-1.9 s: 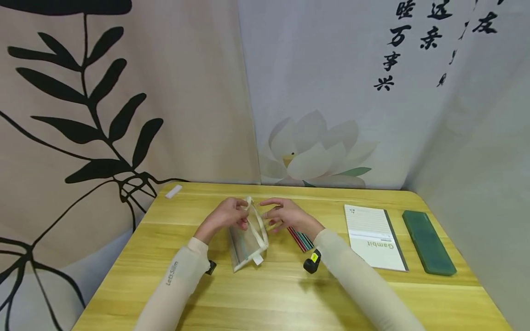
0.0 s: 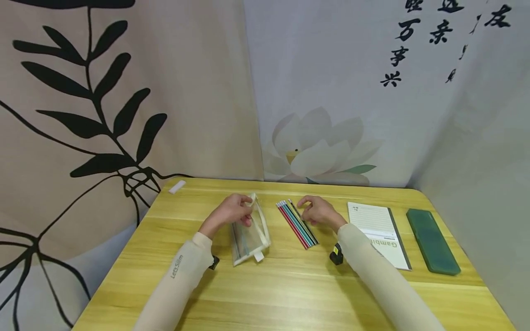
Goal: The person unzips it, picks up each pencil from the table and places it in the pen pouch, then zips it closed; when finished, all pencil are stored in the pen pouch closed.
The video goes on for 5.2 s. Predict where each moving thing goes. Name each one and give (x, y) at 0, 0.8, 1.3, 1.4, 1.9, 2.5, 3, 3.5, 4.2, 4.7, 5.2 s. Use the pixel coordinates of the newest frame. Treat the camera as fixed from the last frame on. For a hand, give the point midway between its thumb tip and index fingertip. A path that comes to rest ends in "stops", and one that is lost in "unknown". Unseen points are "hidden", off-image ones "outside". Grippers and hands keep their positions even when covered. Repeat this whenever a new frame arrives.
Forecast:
black pencil: (304, 222) (308, 224) (311, 224) (310, 224) (310, 222) (294, 215) (283, 225) (270, 225) (269, 227) (265, 229) hidden
right hand: (296, 213) (295, 213) (297, 213) (297, 213) (296, 209) (281, 203) (267, 213) (258, 210) (254, 211) stops

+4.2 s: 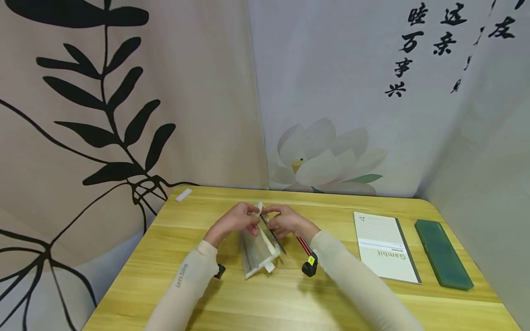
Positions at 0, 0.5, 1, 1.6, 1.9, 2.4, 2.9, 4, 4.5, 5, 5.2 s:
right hand: (259, 219) (257, 218) (257, 220) (289, 207) (301, 211) (298, 220) (297, 222) (300, 222) (300, 223) (300, 219) (299, 218)

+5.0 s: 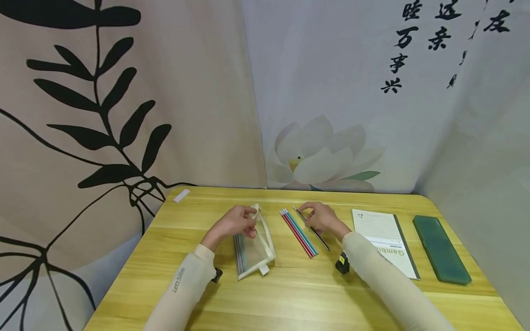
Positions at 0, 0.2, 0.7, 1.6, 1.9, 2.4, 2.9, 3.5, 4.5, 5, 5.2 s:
black pencil: (311, 228) (311, 230) (292, 232) (272, 233) (273, 237) hidden hidden hidden hidden hidden hidden
right hand: (298, 218) (297, 217) (278, 217) (261, 219) (260, 221) (262, 222) (282, 210) (294, 219) stops

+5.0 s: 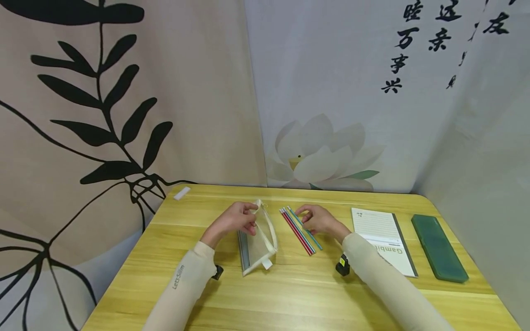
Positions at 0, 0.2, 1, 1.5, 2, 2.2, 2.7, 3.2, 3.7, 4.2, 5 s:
teal pencil: (306, 228) (307, 229) (306, 226) (307, 227) (310, 224) (304, 225) (287, 230) (276, 232) (268, 232) hidden hidden
right hand: (295, 221) (295, 220) (294, 217) (295, 218) (296, 212) (292, 213) (275, 217) (262, 218) (257, 216) (254, 218) (277, 207)

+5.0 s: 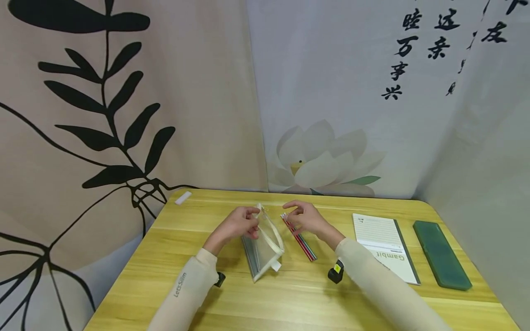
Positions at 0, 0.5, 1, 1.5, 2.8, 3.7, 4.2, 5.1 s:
teal pencil: (306, 244) (306, 244) (306, 244) (300, 236) (307, 232) (308, 235) (306, 234) (309, 230)
right hand: (279, 212) (293, 222) (292, 227) (293, 228) (296, 227) (296, 225) (296, 226) (296, 218)

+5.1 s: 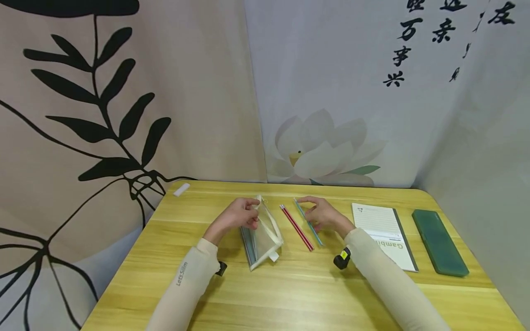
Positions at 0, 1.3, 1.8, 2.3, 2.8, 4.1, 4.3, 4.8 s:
teal pencil: (309, 222) (274, 226) hidden hidden hidden hidden hidden hidden
red pencil: (298, 228) (298, 228) (298, 228) (298, 228) (298, 228) (302, 233) (306, 233) (314, 230)
right hand: (295, 209) (261, 210) (261, 212) (278, 204) (290, 213) (292, 218) (294, 218) (298, 220)

